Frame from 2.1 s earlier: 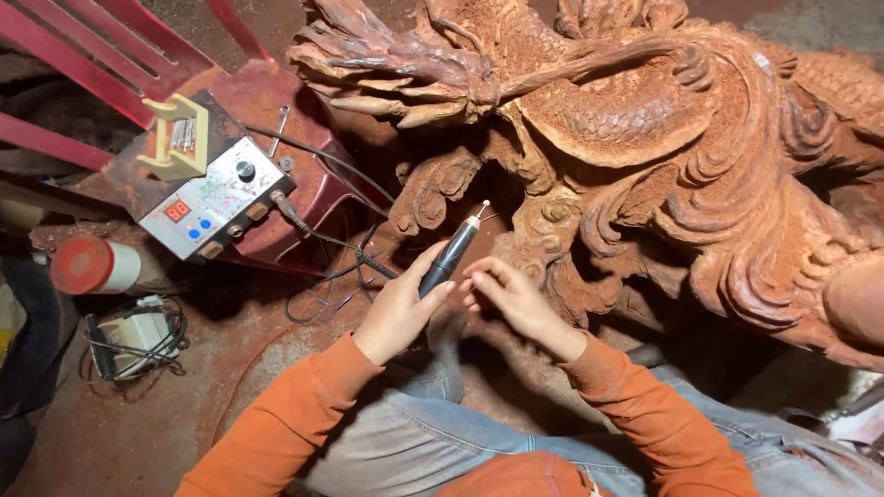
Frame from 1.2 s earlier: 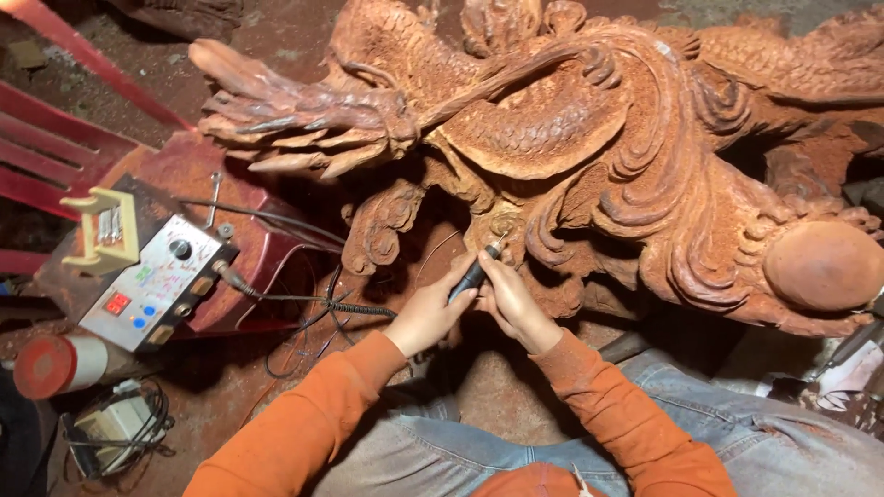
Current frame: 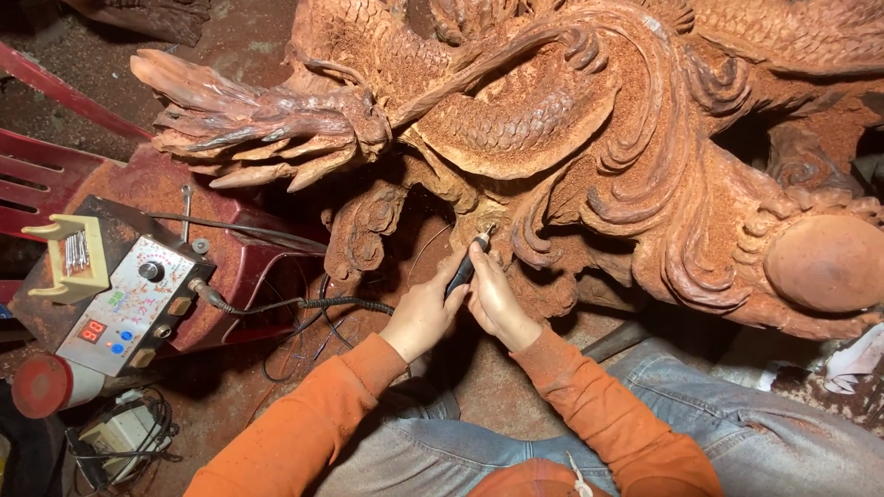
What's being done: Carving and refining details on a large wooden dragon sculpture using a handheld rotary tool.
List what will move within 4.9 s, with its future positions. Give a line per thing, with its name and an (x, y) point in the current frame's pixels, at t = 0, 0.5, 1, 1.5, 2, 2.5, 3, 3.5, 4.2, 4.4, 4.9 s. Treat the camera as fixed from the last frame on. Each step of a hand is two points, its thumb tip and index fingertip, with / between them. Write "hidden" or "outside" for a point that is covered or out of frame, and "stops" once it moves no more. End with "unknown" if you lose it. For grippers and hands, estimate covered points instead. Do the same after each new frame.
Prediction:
left hand: (466, 289)/(467, 252) (464, 288)/(464, 248) (465, 286)/(465, 246) (464, 289)/(463, 247) (461, 290)/(460, 249) (463, 292)/(462, 255) (459, 292)/(463, 255) (458, 292)/(458, 256) (450, 292)/(455, 254) (449, 292)/(454, 254) (443, 289)/(449, 253)

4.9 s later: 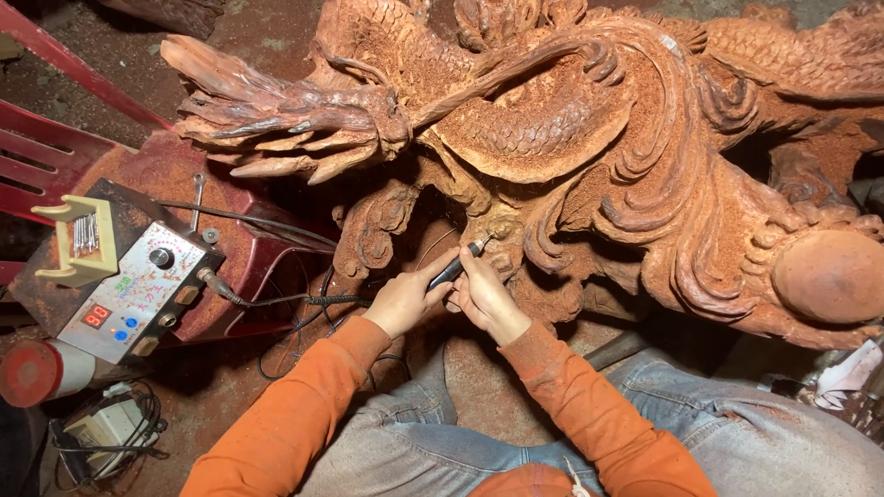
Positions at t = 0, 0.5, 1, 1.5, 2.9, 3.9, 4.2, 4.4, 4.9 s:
black handheld rotary carving tool: (450, 271) (451, 270) (454, 265) (475, 280) (495, 268) (494, 272) (497, 267) (494, 272) (469, 271)
left hand: (447, 287)/(454, 252) (448, 288)/(456, 251) (452, 282)/(457, 253) (482, 285)/(464, 257) (500, 280)/(483, 248) (498, 282)/(481, 247) (500, 283)/(484, 247) (498, 285)/(480, 250) (478, 286)/(479, 247)
right hand: (467, 249)/(457, 257) (469, 250)/(459, 258) (468, 239)/(460, 248) (465, 252)/(472, 276) (497, 238)/(497, 265) (494, 239)/(496, 264) (500, 236)/(499, 260) (493, 240)/(496, 265) (476, 246)/(468, 262)

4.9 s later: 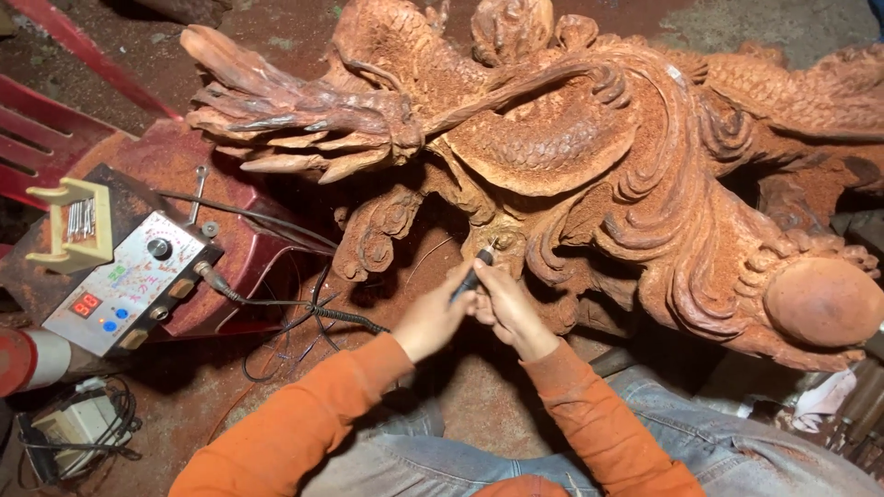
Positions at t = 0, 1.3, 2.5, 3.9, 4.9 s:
black handheld rotary carving tool: (468, 280) (454, 273) (453, 273) (456, 267) (457, 264)
left hand: (479, 294)/(481, 257) (444, 288)/(458, 257) (449, 289)/(459, 256) (448, 283)/(460, 249) (448, 282)/(460, 248)

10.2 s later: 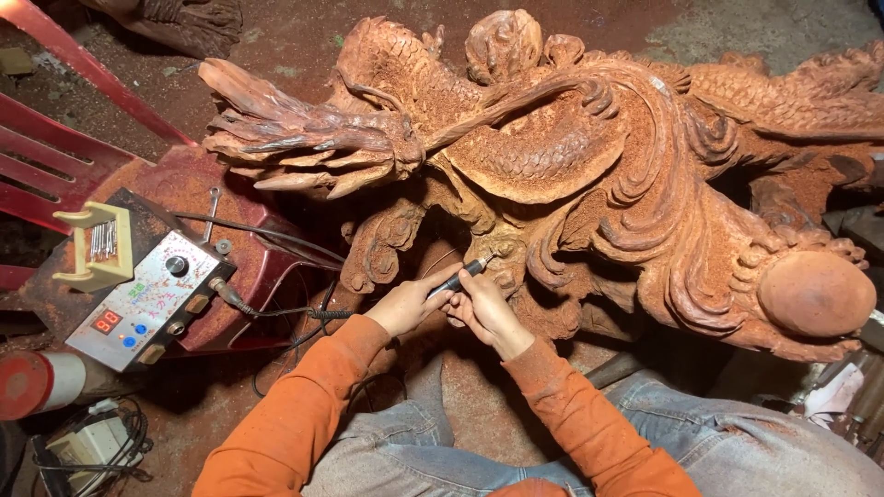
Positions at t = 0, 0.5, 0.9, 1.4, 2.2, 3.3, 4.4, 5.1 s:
black handheld rotary carving tool: (453, 282) (454, 283) (455, 275) (462, 265) (471, 264) (476, 264) (479, 251) (482, 252)
left hand: (448, 296)/(461, 265) (449, 297)/(462, 267) (448, 293)/(459, 260) (464, 283)/(472, 247) (472, 284)/(477, 250) (480, 282)/(481, 246) (476, 276)/(475, 245) (476, 276)/(477, 252)
right hand: (464, 272)/(459, 279) (465, 273)/(460, 280) (464, 264)/(459, 270) (472, 249)/(462, 254) (479, 251)/(471, 251) (485, 249)/(473, 245) (492, 238)/(478, 243) (499, 235)/(483, 238)

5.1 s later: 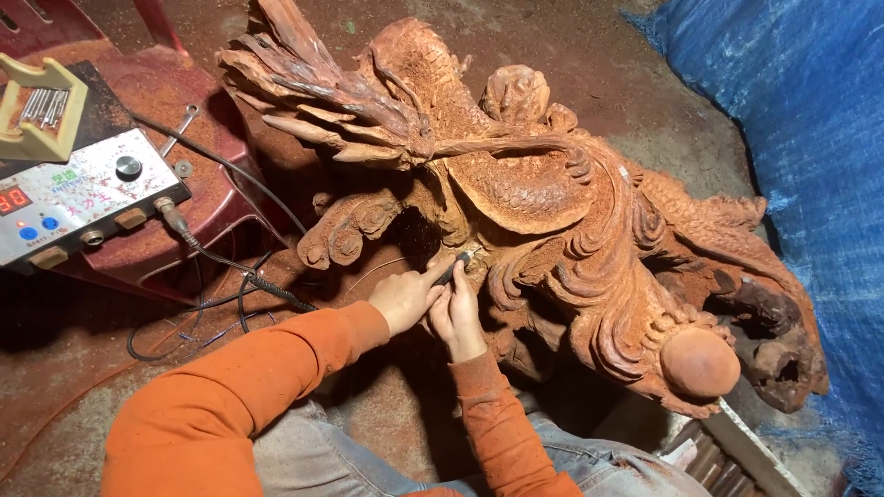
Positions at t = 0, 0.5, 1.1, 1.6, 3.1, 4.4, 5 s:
left hand: (442, 291)/(445, 271) (447, 289)/(462, 262) (449, 288)/(465, 260) (450, 286)/(468, 255) (447, 280)/(468, 258) (449, 279)/(464, 248) (448, 279)/(463, 251)
right hand: (463, 264)/(446, 262) (474, 268)/(460, 263) (477, 268)/(462, 263) (484, 263)/(465, 259) (483, 259)/(461, 250) (477, 249)/(458, 245) (478, 250)/(457, 245)

